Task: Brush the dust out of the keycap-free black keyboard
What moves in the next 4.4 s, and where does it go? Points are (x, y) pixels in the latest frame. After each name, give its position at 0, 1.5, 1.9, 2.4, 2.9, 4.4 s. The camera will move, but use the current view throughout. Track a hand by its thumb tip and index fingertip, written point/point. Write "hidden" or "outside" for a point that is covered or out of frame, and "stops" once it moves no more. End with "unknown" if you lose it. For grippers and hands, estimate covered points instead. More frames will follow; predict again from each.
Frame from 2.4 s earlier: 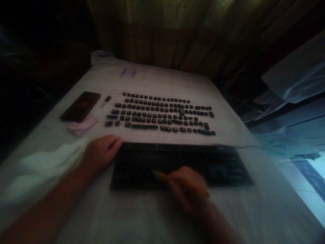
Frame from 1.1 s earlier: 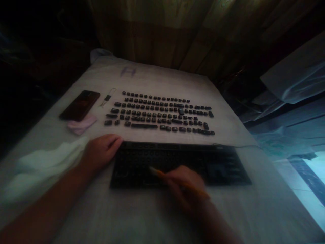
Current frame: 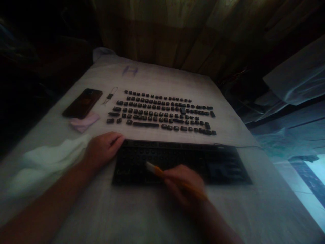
orange-handled paintbrush: (176, 181) (172, 183) (179, 182) (172, 184) (175, 182) (165, 178)
right hand: (168, 176)/(161, 177) (164, 179)/(158, 183) (171, 177)/(164, 180) (165, 181)/(158, 182) (167, 178)/(159, 181) (156, 174)/(152, 180)

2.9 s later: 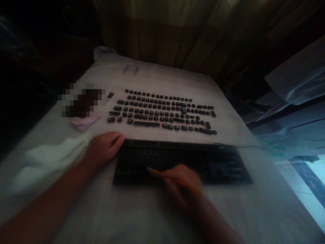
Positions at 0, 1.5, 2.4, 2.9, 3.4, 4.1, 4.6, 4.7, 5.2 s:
orange-handled paintbrush: (175, 181) (166, 177) (168, 178) (165, 178) (167, 180) (167, 179) (162, 183) (162, 184) (160, 182)
right hand: (167, 176)/(160, 179) (157, 172)/(153, 178) (158, 173)/(156, 182) (154, 174)/(152, 180) (156, 175)/(154, 180) (156, 174)/(154, 181) (151, 179)/(149, 184) (152, 181)/(149, 185) (149, 177)/(146, 181)

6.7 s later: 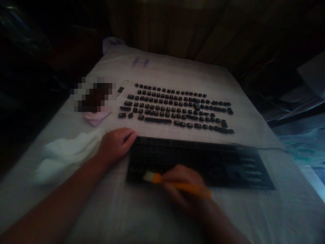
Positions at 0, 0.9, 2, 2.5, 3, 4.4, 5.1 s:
orange-handled paintbrush: (177, 185) (175, 187) (174, 180) (160, 184) (163, 182) (156, 193) (156, 192)
right hand: (164, 181)/(162, 183) (162, 184)/(160, 187) (164, 176)/(158, 176) (152, 183)/(144, 180) (155, 179)/(148, 177) (146, 195)/(138, 187) (147, 192)/(138, 185)

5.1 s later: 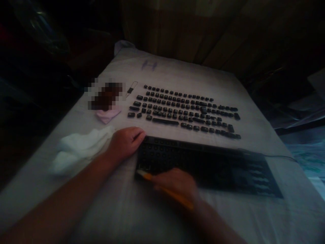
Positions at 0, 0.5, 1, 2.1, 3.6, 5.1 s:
orange-handled paintbrush: (165, 189) (168, 191) (166, 191) (179, 185) stops
right hand: (156, 188)/(148, 182) (160, 190)/(152, 185) (157, 189)/(147, 181) (168, 181)/(160, 181) (168, 178)/(162, 183) (170, 181)/(162, 182)

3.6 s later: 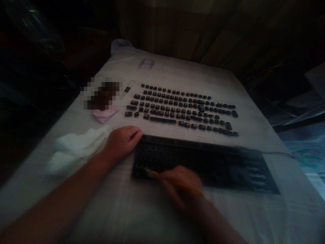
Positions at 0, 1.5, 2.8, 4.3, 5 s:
orange-handled paintbrush: (173, 182) (175, 182) (172, 183) (184, 178) (181, 178)
right hand: (164, 177)/(158, 181) (167, 180)/(158, 181) (164, 179)/(157, 182) (176, 173)/(170, 178) (172, 175)/(166, 181)

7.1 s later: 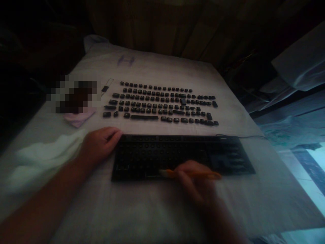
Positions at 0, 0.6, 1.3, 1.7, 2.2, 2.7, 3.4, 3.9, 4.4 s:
orange-handled paintbrush: (190, 174) (224, 162) (223, 180) (213, 177) (218, 175) (212, 176) (215, 176) (211, 179) (213, 176)
left hand: (120, 133)/(120, 138) (121, 133)/(120, 136) (122, 136)/(121, 129) (121, 139)/(121, 132) stops
right hand: (181, 171)/(175, 176) (216, 156)/(208, 153) (218, 175)/(206, 173) (207, 173)/(198, 174) (214, 171)/(201, 174) (207, 172)/(198, 176) (210, 172)/(200, 174) (205, 175)/(196, 172) (206, 171)/(200, 175)

